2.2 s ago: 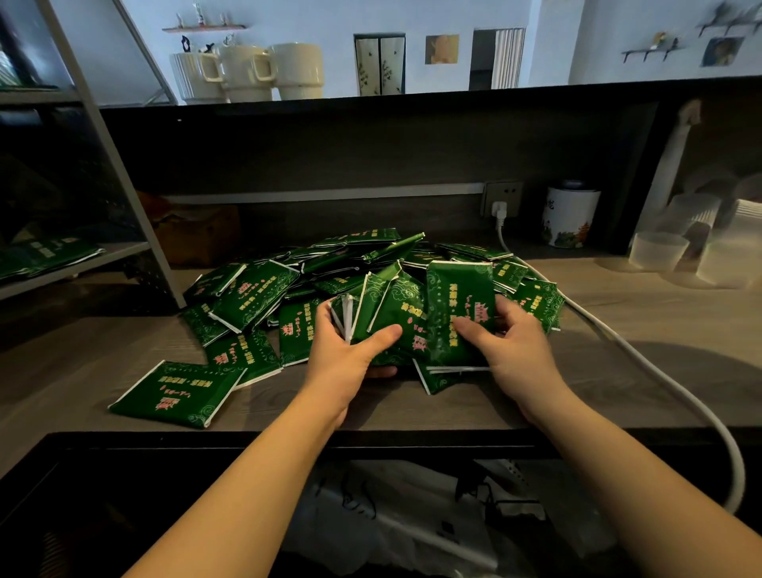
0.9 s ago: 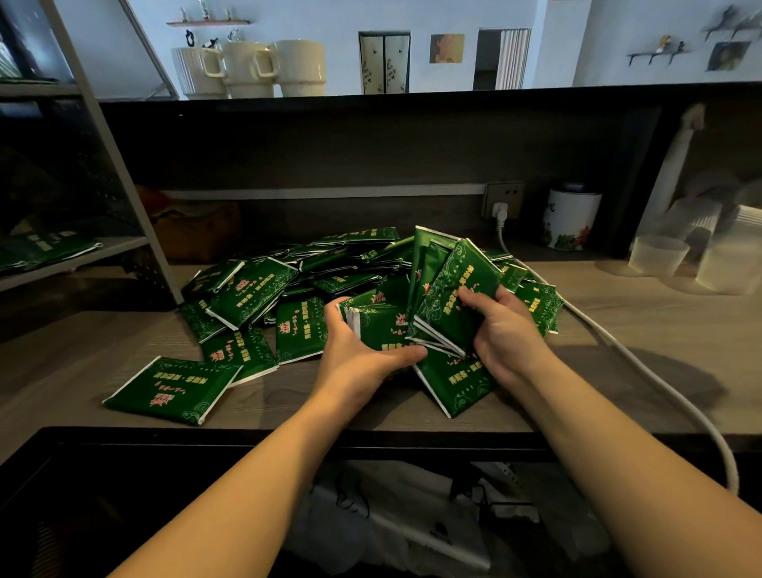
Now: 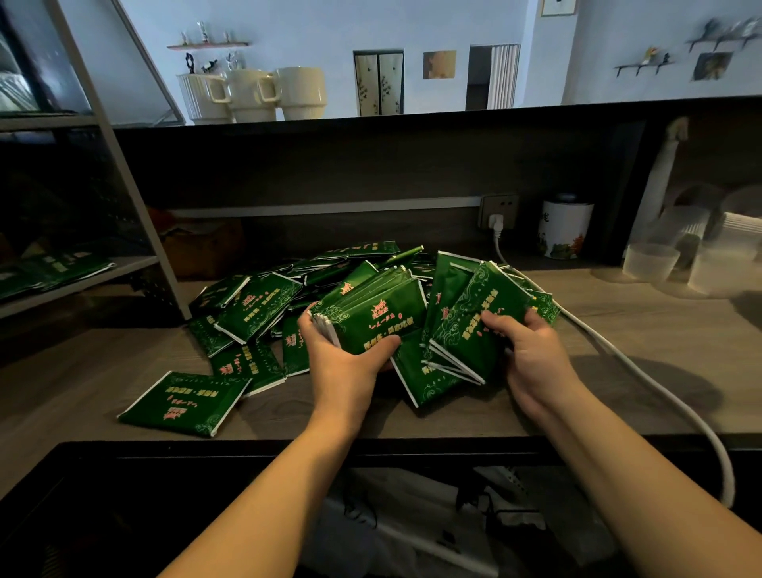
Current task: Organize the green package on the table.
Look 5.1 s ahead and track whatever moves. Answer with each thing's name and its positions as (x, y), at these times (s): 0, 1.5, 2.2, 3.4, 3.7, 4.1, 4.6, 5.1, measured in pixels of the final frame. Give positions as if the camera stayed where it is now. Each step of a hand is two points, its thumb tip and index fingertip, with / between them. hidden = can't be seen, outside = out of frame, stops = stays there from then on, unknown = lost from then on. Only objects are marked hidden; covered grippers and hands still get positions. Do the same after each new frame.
thick stack of green packets: (371, 310) (374, 332) (374, 332) (378, 331) (382, 330) (400, 344) (432, 353) (450, 358)
fanned bunch of green packets: (474, 319) (449, 328) (468, 324) (451, 336) (440, 353) (436, 364) hidden hidden
left hand: (395, 341)/(336, 308) (415, 348)/(366, 314) (413, 342)/(363, 308) (415, 343)/(361, 307) (409, 344)/(373, 314) (433, 362)/(361, 308) (438, 376)/(388, 308) (450, 407)/(415, 331)
right hand: (480, 317)/(484, 299) (454, 333)/(485, 312) (513, 307)/(530, 270) (491, 313)/(469, 306) (458, 322)/(442, 309) (445, 339)/(457, 306) (459, 380)/(472, 327) (463, 393)/(474, 302)

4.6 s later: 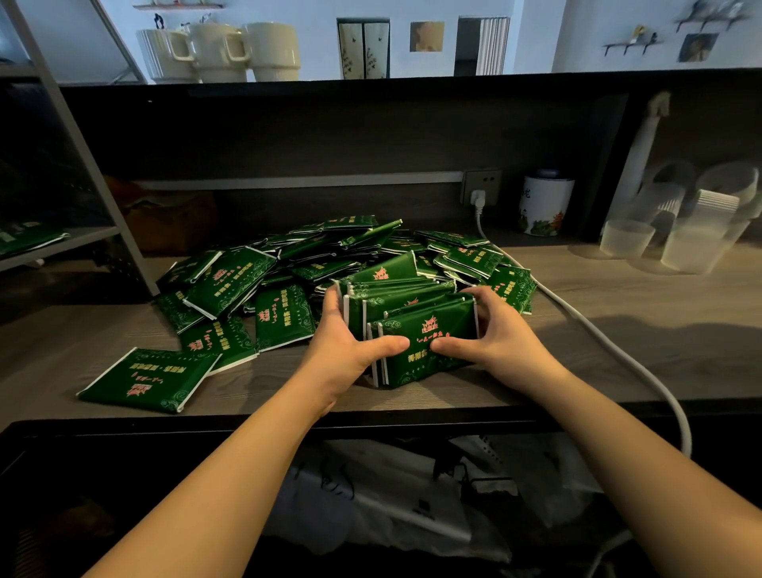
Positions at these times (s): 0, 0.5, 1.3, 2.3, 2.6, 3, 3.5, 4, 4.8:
thick stack of green packets: (407, 327) (425, 331) (422, 316) (424, 331) (417, 327) (385, 307) (389, 308) (392, 312) (393, 314)
small bunch of green packets: hidden hidden hidden hidden (472, 259) (472, 259) (462, 263) (463, 266) (480, 234)
left hand: (412, 349)/(363, 282) (423, 379)/(391, 305) (402, 361)/(379, 291) (409, 362)/(377, 298) (419, 343)/(376, 306) (389, 310)/(348, 296) (389, 309)/(328, 284) (392, 313)/(345, 290) (390, 314)/(346, 297)
right hand: (433, 352)/(449, 300) (436, 365)/(450, 275) (430, 368)/(450, 272) (436, 361)/(453, 274) (445, 320)/(458, 276) (484, 277)/(486, 273) (451, 276)/(469, 253) (463, 279)/(470, 264) (520, 243)/(513, 241)

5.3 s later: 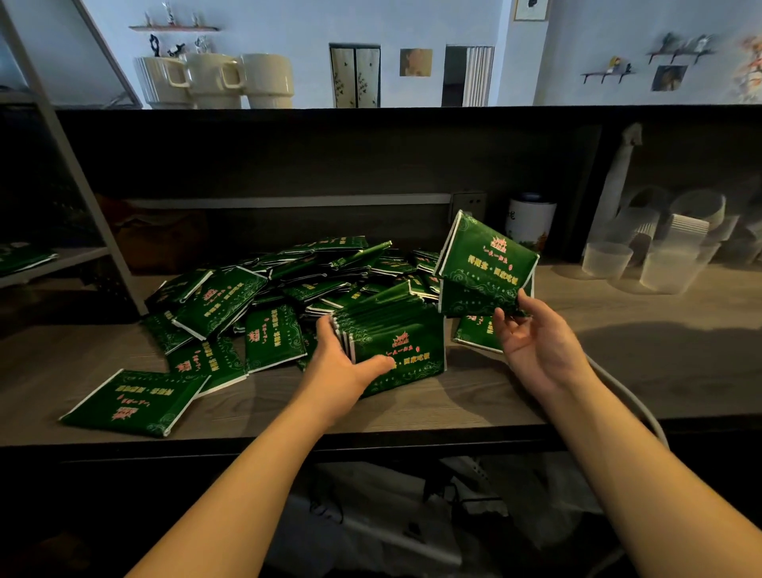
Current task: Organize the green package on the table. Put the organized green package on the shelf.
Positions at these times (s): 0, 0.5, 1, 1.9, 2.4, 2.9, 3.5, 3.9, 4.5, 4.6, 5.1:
thick stack of green packets: (391, 343) (371, 339) (378, 335) (392, 340) (419, 345) (407, 353) (412, 358) (415, 357) (354, 348) (341, 340) (220, 290)
small bunch of green packets: (486, 265) (434, 321) (436, 332) (423, 347) hidden hidden hidden hidden hidden hidden hidden
left hand: (391, 353)/(326, 306) (375, 335)/(326, 303) (401, 350)/(321, 303) (415, 355)/(328, 302) (410, 398)/(371, 315) (401, 394)/(364, 316) (400, 402)/(373, 321) (411, 395)/(379, 323) (359, 357)/(362, 323) (341, 346)/(345, 320) (208, 278)/(246, 285)
right hand: (514, 293)/(503, 287) (475, 318)/(464, 311) (499, 310)/(499, 311) (448, 347)/(456, 333) (430, 382)/(446, 292) (419, 397)/(433, 302) (425, 394)/(434, 311) (425, 379)/(420, 326) (365, 342)/(352, 272) (337, 321)/(353, 257) (220, 271)/(204, 290)

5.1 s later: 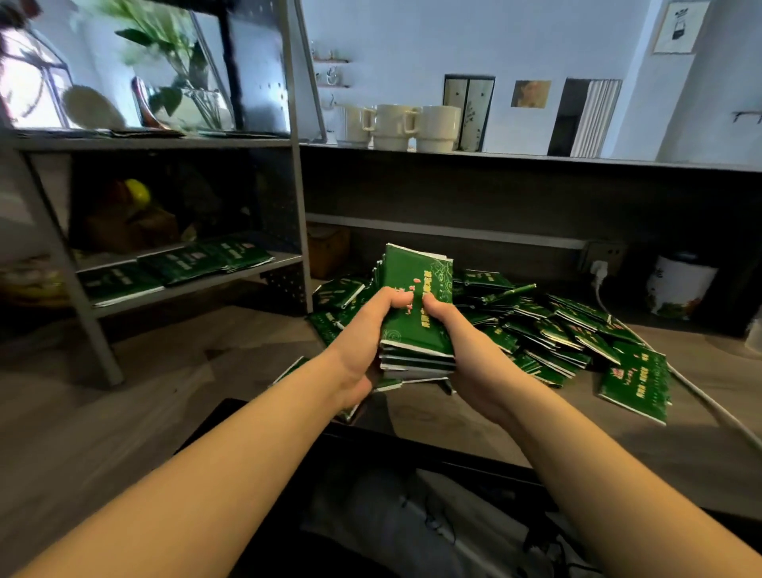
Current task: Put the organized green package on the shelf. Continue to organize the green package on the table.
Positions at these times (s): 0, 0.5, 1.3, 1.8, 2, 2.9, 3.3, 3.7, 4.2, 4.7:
thick stack of green packets: (417, 312) (320, 284) (160, 225) (132, 228) (125, 235) (114, 246) (110, 246) stops
left hand: (412, 301)/(438, 312) (295, 281)/(283, 261) (115, 212)/(116, 204) (95, 214)/(102, 225) (104, 221)/(106, 223) (136, 271)/(44, 239) (128, 271)/(39, 235) (129, 273)/(43, 240) (154, 290)/(132, 271) (310, 362)/(309, 336)
right hand: (423, 298)/(397, 308) (320, 271)/(291, 285) (163, 201)/(166, 210) (131, 197)/(127, 214) (127, 203)/(121, 218) (126, 205)/(133, 202) (87, 204)/(118, 200) (92, 200)/(133, 211) (170, 241)/(187, 220) (330, 339)/(334, 318)

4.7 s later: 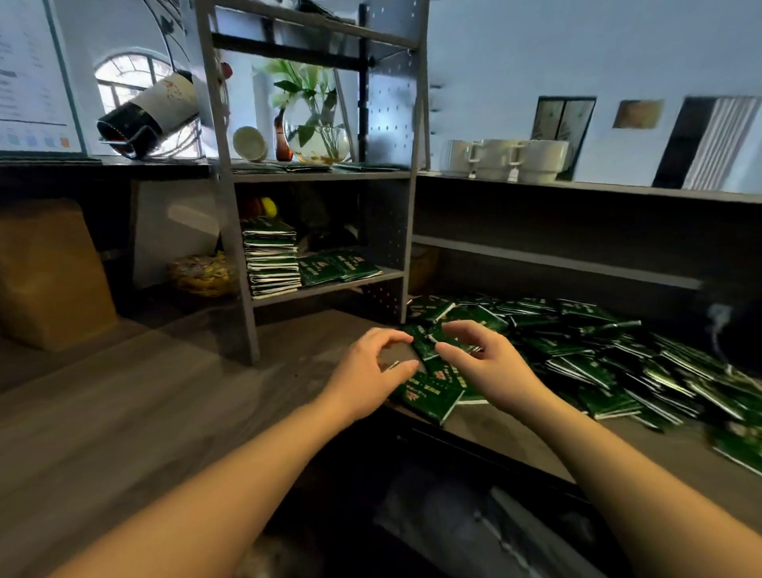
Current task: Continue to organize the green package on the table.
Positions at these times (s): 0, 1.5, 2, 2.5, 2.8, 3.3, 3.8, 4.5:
green packet: (429, 393) (407, 341) (402, 356) (381, 366) (397, 364) (425, 360) stops
green packet: hidden (477, 360) (481, 366) (423, 368) (423, 365) (428, 360) stops
few green packets: hidden hidden hidden (515, 372) (515, 372) (505, 370) (505, 384) (512, 395)
left hand: (415, 367)/(415, 344) (378, 349)/(380, 349) (379, 355)/(380, 351) (386, 356)/(391, 353) (409, 362)/(412, 352) stops
right hand: (437, 349)/(439, 331) (502, 353)/(492, 356) (494, 369)/(491, 358) (442, 369)/(453, 370) (441, 364)/(456, 363) (474, 390)/(515, 369) (509, 405)/(519, 384) (520, 424)/(521, 392)

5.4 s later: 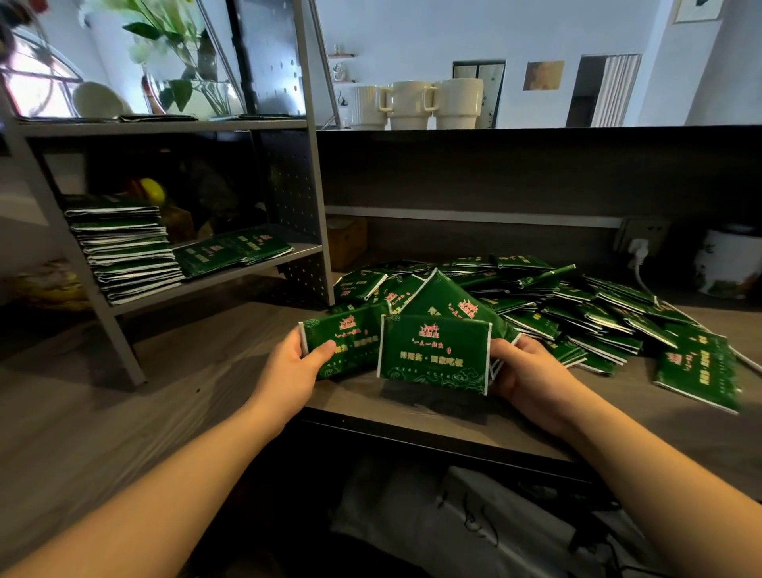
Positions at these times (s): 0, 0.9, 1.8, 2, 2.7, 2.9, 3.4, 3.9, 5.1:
green packet: (343, 340) (338, 322) (356, 353) hidden hidden hidden hidden hidden hidden
green packet: (348, 340) (343, 322) hidden hidden hidden hidden hidden hidden hidden
few green packets: (443, 336) (470, 315) (413, 359) (420, 357) (453, 346) (463, 347) (452, 350) (448, 350) (455, 351)
small bunch of green packets: (553, 354) (553, 354) (553, 354) (553, 354) (553, 354) (553, 354) (547, 346) (530, 339) (518, 358)
left hand: (332, 341)/(334, 328) (338, 342)/(331, 331) (381, 356)/(382, 335) (400, 350)/(388, 326) (421, 345)/(419, 333) (430, 342)/(425, 341) (418, 345)/(420, 341) (416, 343)/(417, 332) (476, 385)/(446, 325)
right hand: (468, 346)/(455, 342) (487, 332)/(476, 315) (424, 360)/(443, 320) (440, 360)/(449, 319) (535, 352)/(535, 340) (535, 350)/(546, 325) (544, 348)/(548, 339) (543, 359)/(540, 334) (533, 361)/(540, 339)

